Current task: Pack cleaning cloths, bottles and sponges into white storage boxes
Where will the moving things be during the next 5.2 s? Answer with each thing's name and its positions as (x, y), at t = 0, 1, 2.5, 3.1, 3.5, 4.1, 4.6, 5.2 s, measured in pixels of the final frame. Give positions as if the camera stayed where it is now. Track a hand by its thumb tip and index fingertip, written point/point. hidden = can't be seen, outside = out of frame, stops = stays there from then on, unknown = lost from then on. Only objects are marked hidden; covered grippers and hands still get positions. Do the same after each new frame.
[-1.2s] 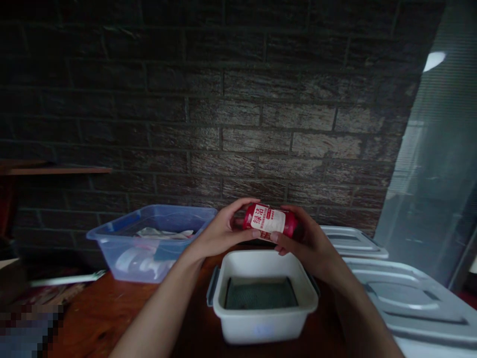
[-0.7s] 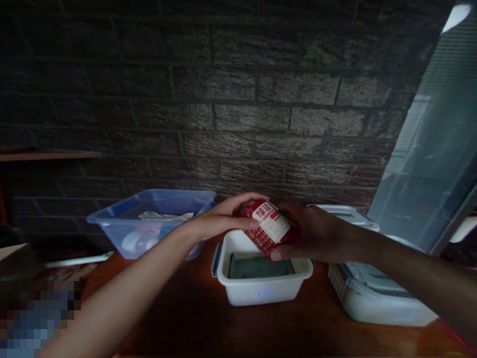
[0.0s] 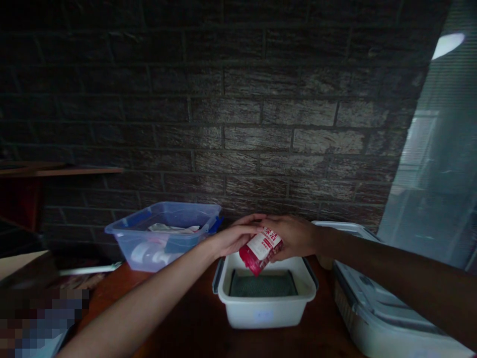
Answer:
red bottle with white label: (261, 249) (263, 269) (267, 270) (266, 273) stops
green and yellow sponge: hidden hidden hidden hidden hidden hidden (181, 235) (216, 203)
left hand: (264, 232)/(269, 218) (256, 274)/(262, 264) (262, 282)/(256, 269) (259, 277)/(252, 265) (253, 253)/(248, 249) (178, 225)/(180, 225) unknown
right hand: (271, 262)/(257, 234) (273, 281)/(269, 264) (280, 275)/(277, 263) (279, 276)/(279, 261) (267, 252)/(268, 244) (192, 225)/(194, 224) (178, 234)/(184, 233) (219, 194)/(220, 198)

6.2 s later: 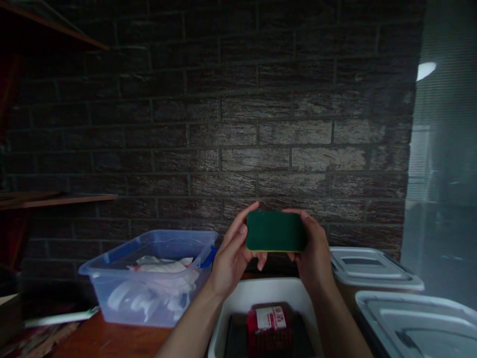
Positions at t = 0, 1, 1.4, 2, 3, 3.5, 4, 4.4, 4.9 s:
green and yellow sponge: (275, 232) (276, 236) (273, 237) (263, 239) (262, 240) (266, 246) (270, 243) (265, 239) (264, 239)
left hand: (249, 225)/(256, 204) (256, 252)/(253, 211) (258, 255)/(250, 213) (251, 256)/(242, 214) (252, 258)/(242, 216) (256, 237)/(254, 231) (255, 247)/(255, 221) (249, 234)/(251, 221) (229, 229)/(249, 222)
right hand: (303, 209)/(284, 213) (300, 213)/(284, 215) (295, 215)/(281, 215) (274, 260)/(273, 217) (283, 248)/(272, 216) (267, 241)/(269, 227) (285, 224)/(277, 220) (290, 218)/(275, 215) (297, 213)/(273, 212)

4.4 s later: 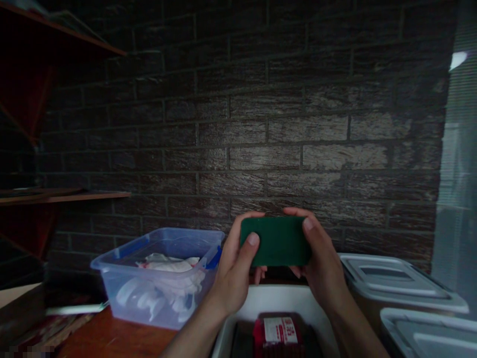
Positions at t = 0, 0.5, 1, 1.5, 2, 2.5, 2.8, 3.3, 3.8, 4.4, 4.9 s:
green and yellow sponge: (275, 241) (274, 241) (271, 240) (270, 227) (277, 232) (280, 225) (280, 224) (275, 227) (269, 229) stops
left hand: (257, 234)/(260, 221) (235, 228)/(257, 221) (234, 226)/(252, 210) (244, 228)/(254, 213) (250, 233)/(257, 209) (255, 233)/(255, 207) (255, 228)/(254, 205) (252, 234)/(252, 202) (246, 237)/(243, 203) (242, 235)/(248, 207) (241, 238)/(256, 216)
right hand: (304, 217)/(286, 214) (312, 212)/(283, 211) (286, 225)/(282, 207) (296, 221)/(284, 207) (295, 230)/(287, 209) (300, 222)/(294, 203) (299, 231)/(296, 203) (288, 241)/(294, 201) (298, 240)/(296, 202) (297, 239)/(296, 207) (297, 234)/(289, 209)

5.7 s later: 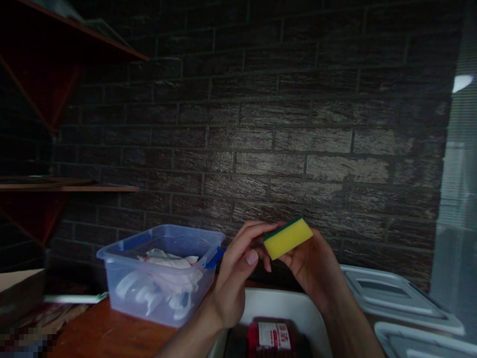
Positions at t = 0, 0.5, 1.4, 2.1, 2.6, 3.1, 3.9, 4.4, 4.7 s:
green and yellow sponge: (288, 239) (280, 236) (254, 235) (251, 237) (252, 229) (260, 233) (277, 225) (278, 239) (278, 299)
left hand: (255, 252)/(274, 230) (257, 246)/(272, 226) (233, 224)/(248, 218) (234, 226)/(244, 219) (230, 223)/(241, 218) (243, 227)/(247, 219) (261, 231)/(254, 210) (265, 236)/(259, 220) (265, 284)/(267, 285)
right hand: (299, 223)/(288, 223) (309, 219)/(293, 220) (270, 250)/(266, 225) (279, 251)/(267, 243) (272, 287)/(271, 299) (297, 237)/(293, 235) (294, 235)/(297, 210) unknown

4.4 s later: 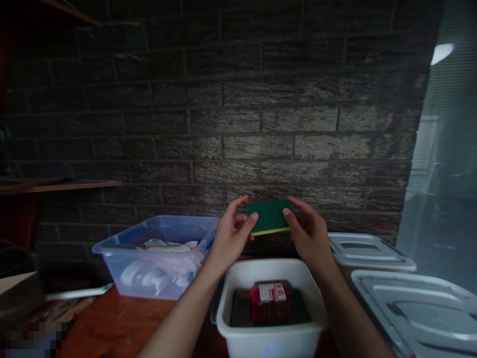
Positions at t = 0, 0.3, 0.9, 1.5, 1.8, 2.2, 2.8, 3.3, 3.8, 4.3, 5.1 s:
green and yellow sponge: (269, 216) (272, 265) (275, 292) (273, 307) (275, 315) (271, 317) (273, 317) (273, 315) (273, 315) (277, 316) hidden
white box lid with grey handle: (417, 308) (417, 308) (417, 308) (417, 308) (417, 308) (417, 308) (417, 308) (417, 308) (417, 308) (417, 308) (465, 324)
left hand: (257, 214)/(251, 200) (260, 254)/(262, 255) (267, 302)/(266, 280) (263, 316)/(262, 312) (262, 317)/(266, 315) (256, 322)/(259, 317) (258, 317)/(259, 318) (253, 306)/(255, 315) (253, 319)/(259, 311) (262, 314)/(257, 308) (388, 333)/(406, 328)

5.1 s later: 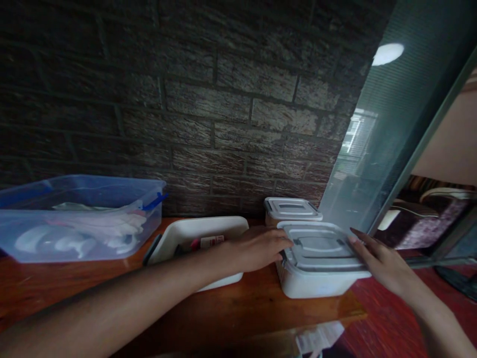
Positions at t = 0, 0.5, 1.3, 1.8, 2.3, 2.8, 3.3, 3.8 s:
white box lid with grey handle: (322, 245) (336, 246) (239, 189) (204, 170) (208, 182) (208, 235) (212, 244) (210, 245)
left hand: (284, 258)/(296, 254) (292, 247)/(294, 255) (190, 179)/(196, 180) (153, 165)/(146, 179) (157, 178)/(147, 192) (164, 230)/(163, 239) (165, 245)/(161, 255) (167, 246)/(157, 258)
right hand: (352, 239)/(349, 232) (380, 251)/(366, 242) (280, 195)/(279, 184) (252, 171)/(250, 179) (253, 179)/(252, 188) (242, 233)/(246, 243) (245, 237)/(247, 244) (244, 238)/(247, 244)

